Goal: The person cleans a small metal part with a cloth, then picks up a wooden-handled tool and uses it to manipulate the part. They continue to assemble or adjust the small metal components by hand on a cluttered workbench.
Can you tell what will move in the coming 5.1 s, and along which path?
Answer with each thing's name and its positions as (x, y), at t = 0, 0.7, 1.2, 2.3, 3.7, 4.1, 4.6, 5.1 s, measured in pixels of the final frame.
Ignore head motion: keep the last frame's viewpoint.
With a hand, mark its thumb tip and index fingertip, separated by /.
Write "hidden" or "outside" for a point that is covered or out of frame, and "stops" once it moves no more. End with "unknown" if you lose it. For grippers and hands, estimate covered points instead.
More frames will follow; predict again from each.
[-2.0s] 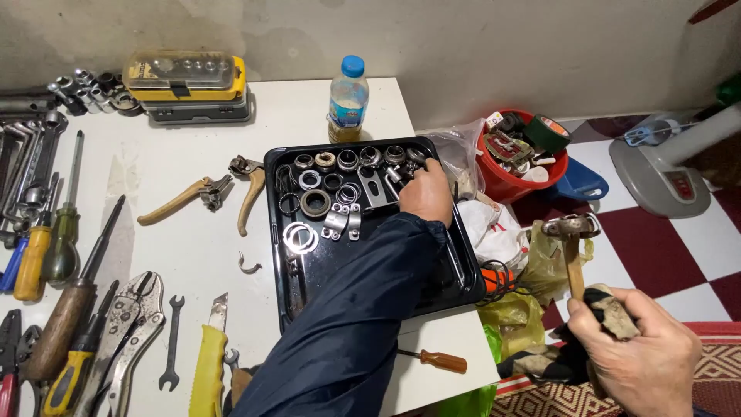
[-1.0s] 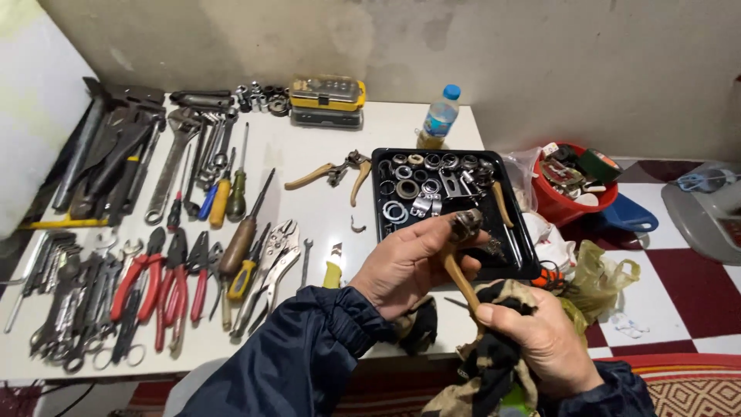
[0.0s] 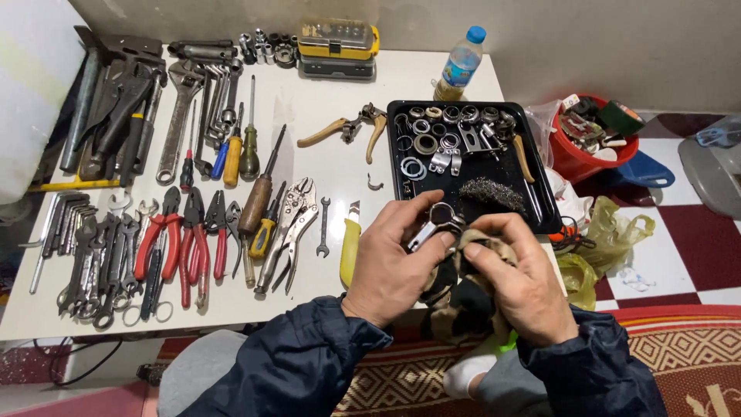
metal brake lever with tan handle: (428, 232) (458, 240) (458, 244) (468, 253) (403, 235) (422, 243) (430, 241) (430, 244)
black and tan cloth rag: (465, 290) (484, 274) (481, 279) (487, 278) (417, 285) (426, 287) stops
left hand: (443, 241)/(442, 197) (472, 270)/(465, 206) (472, 256)/(468, 221) (461, 239)/(459, 236) (389, 207)/(391, 201) (411, 222)/(412, 214) (423, 228)/(423, 218) (424, 230)/(423, 221)
right hand: (475, 255)/(472, 232) (473, 243)/(481, 222) (473, 251)/(478, 242) (474, 257)/(481, 246) (415, 312)/(417, 240) (437, 233)/(434, 216) (432, 240)/(438, 229) (434, 241)/(436, 232)

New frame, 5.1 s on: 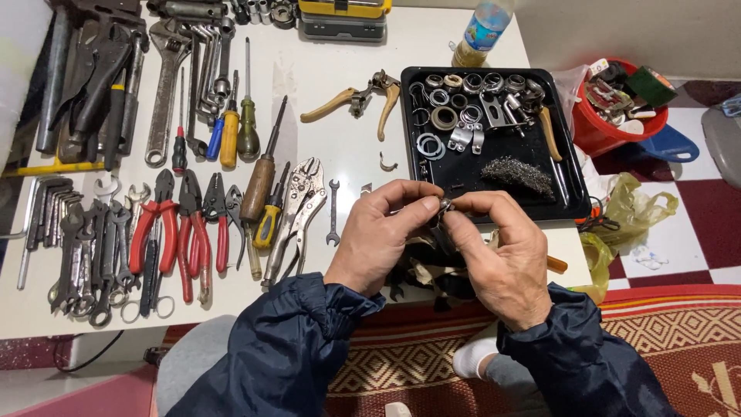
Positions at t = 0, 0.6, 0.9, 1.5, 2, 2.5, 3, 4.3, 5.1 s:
left hand: (436, 204)/(435, 194) (436, 206)/(436, 195) (437, 205)/(434, 195) (438, 205)/(436, 194) (441, 205)/(438, 190) (439, 211)/(434, 194) (456, 235)/(446, 194) (436, 204)/(442, 194) (433, 209)/(442, 199)
right hand: (448, 217)/(450, 207) (449, 215)/(453, 204) (451, 214)/(450, 207) (451, 215)/(451, 211) (450, 220)/(453, 210) (446, 223)/(464, 199) (448, 227)/(461, 191) (445, 227)/(456, 219) (458, 228)/(445, 225)

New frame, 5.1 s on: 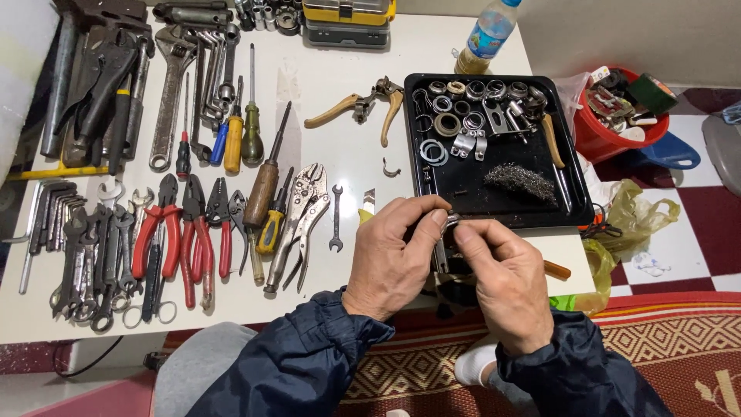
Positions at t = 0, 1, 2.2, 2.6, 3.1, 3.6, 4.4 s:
metal brake lever with tan handle: (443, 237) (446, 240) (446, 241) (445, 243) (446, 246) (457, 239) (471, 241)
left hand: (438, 219)/(447, 209) (440, 218)/(449, 211) (441, 223)/(451, 212) (440, 223)/(449, 214) (442, 227)/(452, 217) (435, 214)/(450, 202) (469, 272)/(462, 212)
right hand: (462, 237)/(449, 234) (479, 226)/(453, 233) (470, 236)/(456, 234) (469, 238)/(451, 235) (464, 244)/(455, 236) (482, 230)/(461, 228) (489, 228)/(467, 224)

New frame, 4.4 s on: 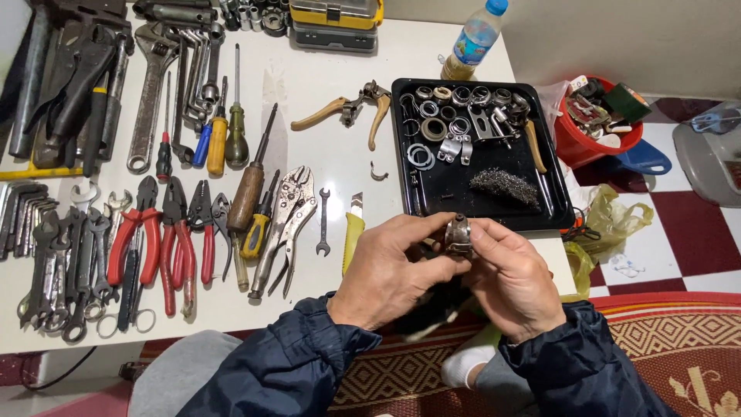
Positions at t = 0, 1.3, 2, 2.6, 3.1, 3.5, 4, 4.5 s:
metal brake lever with tan handle: (459, 240) (404, 213) (456, 207) (456, 210) (456, 212) (456, 214) (461, 219) (463, 226)
black and tan cloth rag: (438, 307) (400, 372) (571, 250) (438, 244) (448, 243) (464, 235) (468, 241) (471, 246)
left hand: (457, 270)/(450, 212) (395, 238)/(392, 200) (431, 250)/(443, 192) (437, 218)/(446, 214) (447, 216)/(449, 212) (447, 198)/(435, 183) (441, 196)/(452, 196) (451, 198)/(466, 192)
right hand: (476, 227)/(455, 224) (415, 376)/(421, 365) (724, 260)/outside (472, 215)/(467, 196) (474, 216)/(471, 195) (531, 199)/(521, 184) (540, 194)/(511, 204) (520, 201)/(501, 199)

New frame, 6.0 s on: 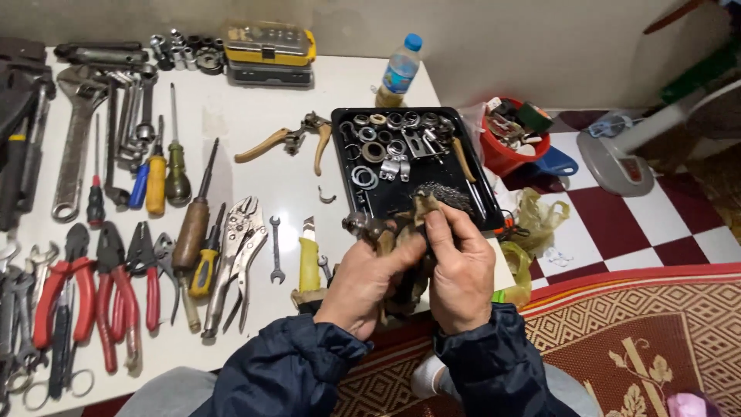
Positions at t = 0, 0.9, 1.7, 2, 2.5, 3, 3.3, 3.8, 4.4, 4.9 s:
metal brake lever with tan handle: (373, 234) (343, 228) (384, 227) (406, 231) (410, 237) (407, 243) (408, 242) (413, 240) stops
black and tan cloth rag: (415, 243) (393, 251) (389, 293) stops
left hand: (430, 238)/(419, 237) (393, 241)/(365, 249) (425, 277)/(393, 227) (401, 239)/(391, 224) (391, 226)/(398, 240) (392, 226)/(400, 240) (387, 227)/(403, 235) (375, 222)/(391, 230) (376, 226)/(391, 229) (370, 228)/(381, 231)
right hand: (431, 213)/(425, 203) (409, 257)/(408, 220) (399, 238)/(399, 238) (415, 237)/(422, 233) (419, 239)/(418, 239) (419, 240)/(412, 243) (423, 249)/(412, 245) (422, 251)/(421, 240) (420, 252)/(423, 237) (415, 264)/(419, 246)

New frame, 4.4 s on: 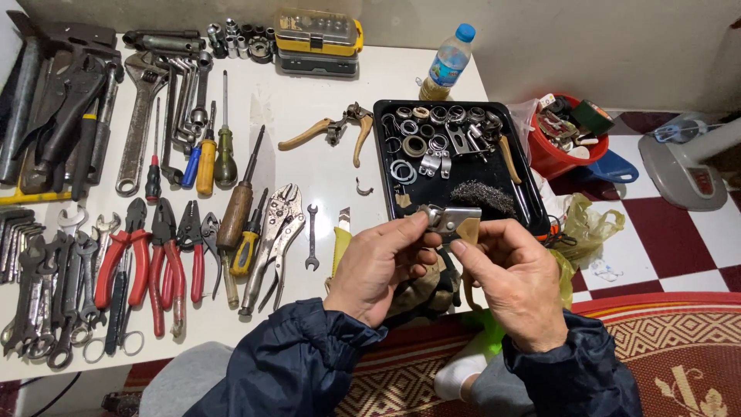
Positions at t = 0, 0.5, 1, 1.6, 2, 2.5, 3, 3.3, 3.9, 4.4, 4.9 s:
metal brake lever with tan handle: (464, 237) (458, 235) (493, 206) (540, 150) (535, 131) (524, 151) (513, 148) (509, 147) (490, 144) (466, 141) (466, 141)
left hand: (417, 220)/(433, 225) (410, 222)/(421, 225) (421, 230)/(437, 228) (416, 226)/(435, 230) (417, 226)/(434, 230) (416, 231)/(431, 234) (415, 233)/(430, 235) (417, 234)/(432, 237) (430, 237)/(444, 238) (414, 230)/(430, 236) (407, 223)/(424, 228)
right hand: (461, 250)/(465, 236) (455, 263)/(461, 244) (484, 224)/(483, 221) (532, 173)/(539, 156) (536, 146)/(538, 143) (522, 158)/(515, 163) (518, 160)/(518, 160) (514, 162)/(519, 163) (468, 133)/(475, 122) (356, 139)/(368, 134) (365, 143)/(381, 147)

